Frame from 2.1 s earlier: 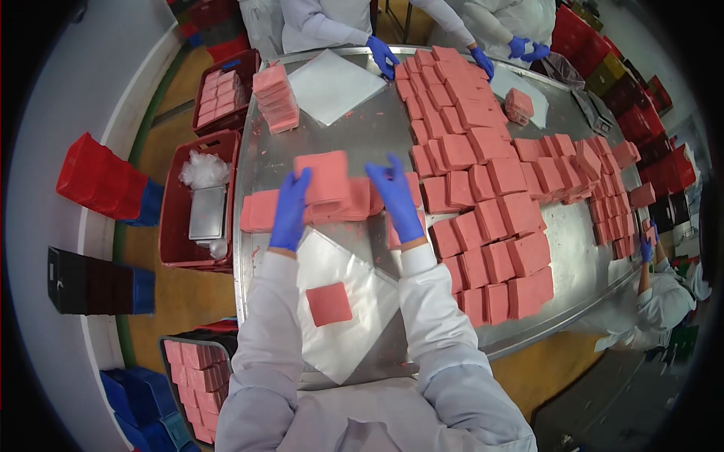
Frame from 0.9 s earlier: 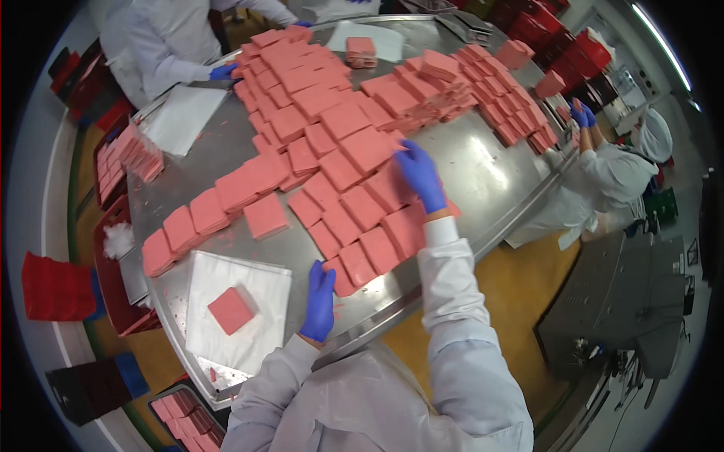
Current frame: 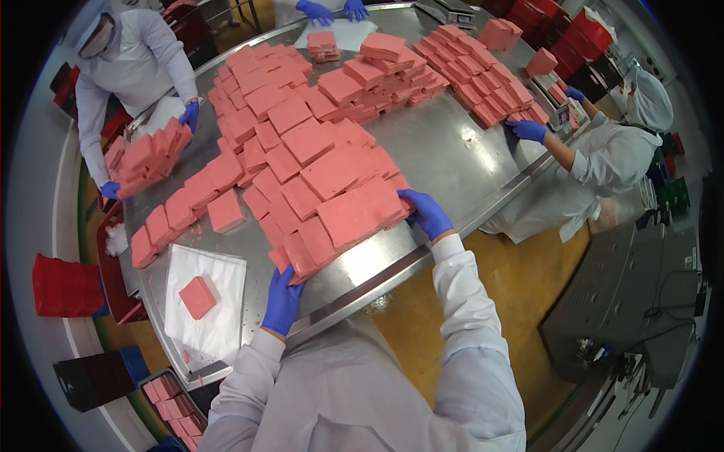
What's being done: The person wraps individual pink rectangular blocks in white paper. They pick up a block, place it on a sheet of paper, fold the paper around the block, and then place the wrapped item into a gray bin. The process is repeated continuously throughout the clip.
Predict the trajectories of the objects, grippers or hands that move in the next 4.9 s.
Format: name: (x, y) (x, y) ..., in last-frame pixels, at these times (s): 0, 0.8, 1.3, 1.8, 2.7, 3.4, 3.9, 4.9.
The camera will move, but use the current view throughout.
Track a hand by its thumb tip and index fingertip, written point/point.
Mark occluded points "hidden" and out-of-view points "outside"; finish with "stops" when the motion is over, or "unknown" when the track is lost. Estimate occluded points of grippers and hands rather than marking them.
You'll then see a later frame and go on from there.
row of pink slice stacks: (345, 226) (326, 234) (226, 252) (128, 218) (154, 215) stops
left hand: (285, 265)/(291, 255) (270, 259)/(294, 249) (187, 270)/(207, 254) (106, 245)/(122, 228) (136, 252)/(137, 248) (226, 341)/(221, 338) (212, 335)/(210, 327) (207, 300)/(195, 288)
right hand: (402, 191)/(396, 193) (390, 214)/(385, 214) (302, 222)/(289, 214) (179, 187)/(179, 188) (210, 261)/(210, 257) (215, 337)/(203, 306) (208, 319)/(209, 302) (210, 286)/(203, 263)

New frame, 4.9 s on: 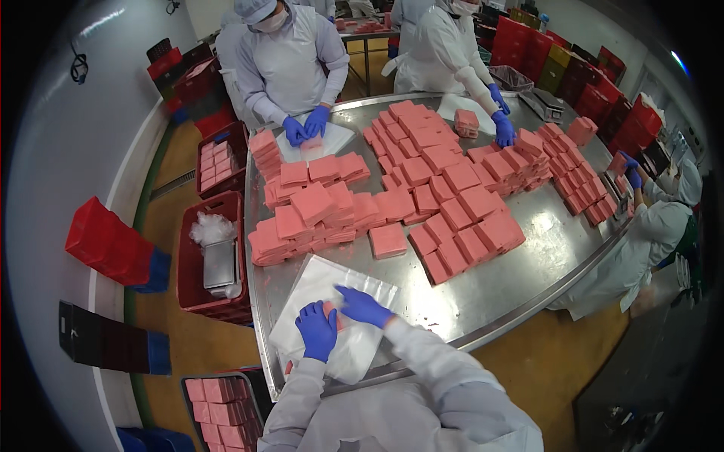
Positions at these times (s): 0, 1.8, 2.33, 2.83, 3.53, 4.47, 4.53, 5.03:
pink sliced block: (327, 315) (326, 321) (372, 262) (387, 235) stops
pink sliced block: hidden hidden hidden hidden (323, 236) (328, 315) stops
translucent white wrapping sheet: (333, 315) (326, 318) (371, 262) (387, 235) stops
left hand: (340, 313)/(326, 298) (316, 311)/(309, 298) (353, 273)/(345, 262) (380, 248)/(374, 237) (312, 235)/(308, 226) (325, 329)/(323, 323) (324, 313)/(319, 306) (339, 316)/(326, 297)
right hand: (344, 301)/(343, 278) (333, 307)/(323, 293) (374, 264)/(383, 252) (391, 237)/(404, 237) (368, 262)/(377, 242) (368, 321)/(371, 315) (359, 347)/(359, 337) (361, 320)/(355, 305)

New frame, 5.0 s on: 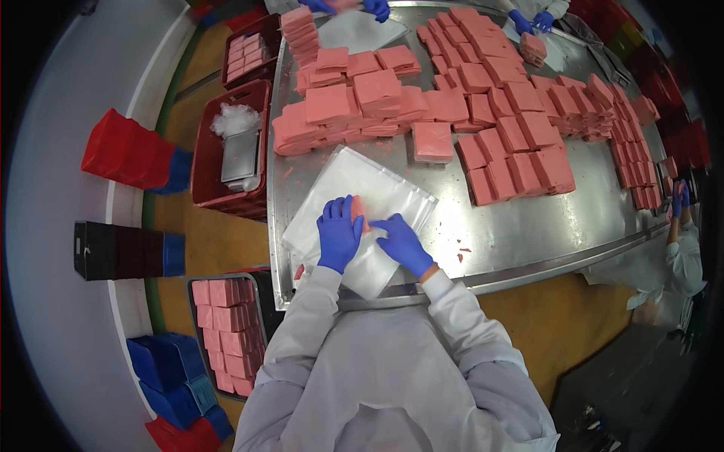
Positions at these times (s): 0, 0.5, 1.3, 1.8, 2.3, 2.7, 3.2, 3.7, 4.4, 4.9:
pink sliced block: (353, 215) (353, 215) (353, 215) (346, 215) (343, 224) (425, 138) (430, 134) stops
pink sliced block: hidden hidden hidden hidden (332, 104) (332, 105) (364, 217) (347, 224) stops
translucent white wrapping sheet: (359, 216) (359, 217) (341, 219) (348, 215) (345, 224) (425, 139) (430, 134) stops
left hand: (359, 222)/(348, 199) (353, 219)/(341, 201) (299, 240)/(297, 240) (357, 226)/(342, 206) (354, 231)/(345, 208) (324, 105)/(310, 100) (356, 214)/(353, 207) (361, 267)/(358, 264) (357, 224)/(348, 205) (328, 232)/(320, 225)
right hand: (383, 230)/(379, 212) (386, 204)/(390, 184) (332, 242)/(331, 215) (356, 206)/(359, 187) (352, 223)/(340, 204) (424, 141)/(434, 133) (367, 211)/(377, 195) (366, 256)/(370, 230) (395, 244)/(392, 222) (340, 237)/(337, 213)

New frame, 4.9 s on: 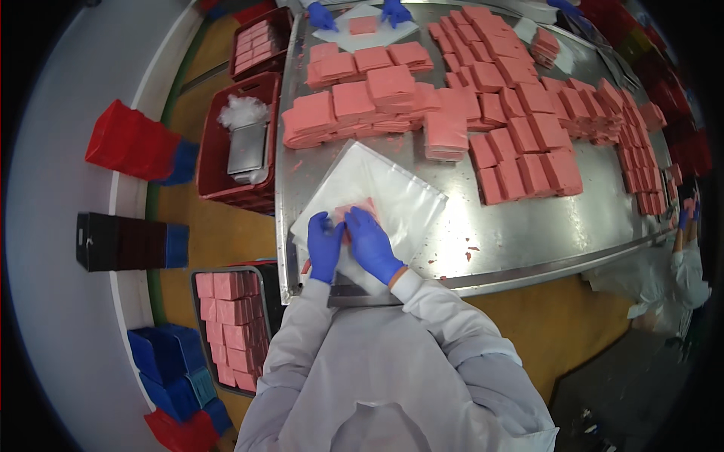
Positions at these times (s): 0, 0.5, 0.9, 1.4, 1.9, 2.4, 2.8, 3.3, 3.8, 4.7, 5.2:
pink sliced block: (358, 218) (358, 218) (354, 222) (362, 208) (440, 126) stops
pink sliced block: hidden hidden hidden hidden (307, 120) (358, 199) (358, 217) stops
translucent white wrapping sheet: (358, 218) (350, 215) (353, 218) (362, 209) (439, 127) (445, 124) stops
left hand: (335, 227)/(326, 220) (363, 230)/(355, 217) (348, 198)/(338, 185) (359, 211)/(349, 182) (306, 108)/(298, 108) (375, 253)/(371, 247) (366, 255)/(362, 249) (364, 193)/(357, 182) (330, 209)/(321, 196) (317, 229)/(311, 224) (338, 225)/(328, 213)
right hand: (347, 232)/(345, 208) (359, 217)/(361, 201) (366, 205)/(359, 194) (371, 218)/(368, 197) (447, 125)/(464, 110) (365, 197)/(369, 180) (375, 254)/(383, 229) (330, 192)/(343, 167) (407, 235)/(407, 218) (347, 239)/(342, 214) (339, 236)/(344, 212)

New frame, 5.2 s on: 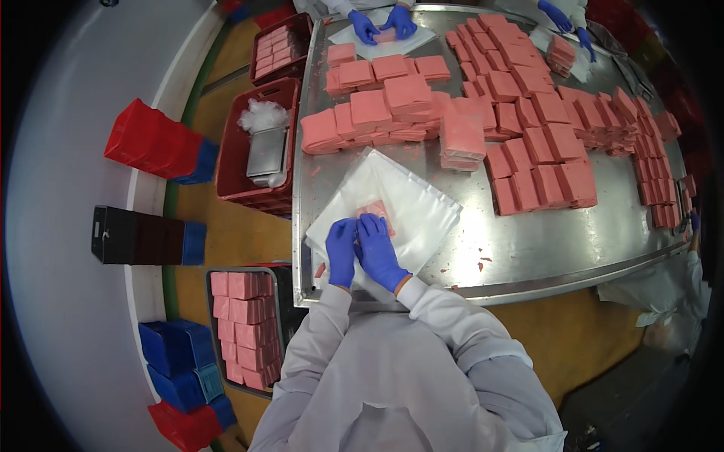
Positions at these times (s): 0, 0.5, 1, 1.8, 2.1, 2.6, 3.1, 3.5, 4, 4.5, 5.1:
pink sliced block: (374, 221) (376, 229) (388, 207) (463, 120) stops
pink sliced block: hidden hidden (409, 94) (406, 97) (405, 99) (372, 210) (378, 219) stops
translucent white wrapping sheet: (372, 221) (374, 225) (388, 206) (463, 120) stops
translucent white wrapping sheet: hidden hidden hidden (388, 224) (388, 224) (388, 224) (388, 224) (388, 216) (381, 219) (375, 216) (373, 220)
left hand: (357, 229)/(348, 217) (370, 203)/(367, 196) (388, 213)/(386, 186) (395, 94)/(372, 83) (375, 149)/(367, 137) (384, 249)/(383, 238) (382, 264)/(382, 254) (379, 217)/(371, 200) (383, 221)/(369, 206) (338, 226)/(338, 227) (368, 199)/(359, 196)
right hand: (358, 240)/(363, 217) (386, 212)/(379, 200) (395, 220)/(390, 201) (418, 94)/(429, 88) (402, 89)/(418, 88) (379, 198)/(379, 191) (390, 275)/(392, 260) (385, 269)/(392, 247) (377, 211)/(378, 189) (359, 241)/(363, 215) (387, 209)/(378, 200)

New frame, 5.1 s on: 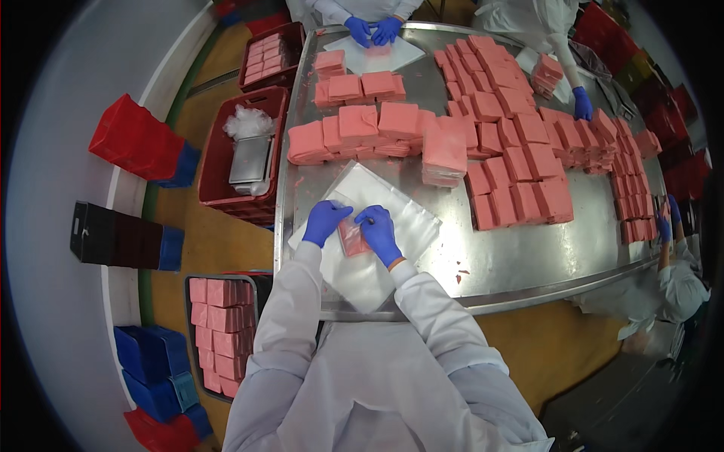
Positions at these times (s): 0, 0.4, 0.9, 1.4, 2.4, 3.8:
pink sliced block: (354, 235) (362, 223) (451, 137) stops
pink sliced block: hidden (358, 123) (359, 121) (356, 200) (356, 231) (356, 231)
translucent white wrapping sheet: (353, 232) (362, 223) (451, 137) stops
translucent white wrapping sheet: hidden hidden (375, 237) (375, 237) (367, 236) (357, 234)
left hand: (349, 211)/(340, 208) (363, 243)/(357, 215) (356, 111)/(348, 113) (342, 193)/(347, 187) (362, 266)/(361, 261) (361, 226)/(350, 210)
right hand: (367, 221)/(358, 213) (368, 241)/(360, 224) (461, 141)/(468, 142) (378, 192)/(378, 189) (373, 277)/(379, 252) (394, 233)/(394, 215)

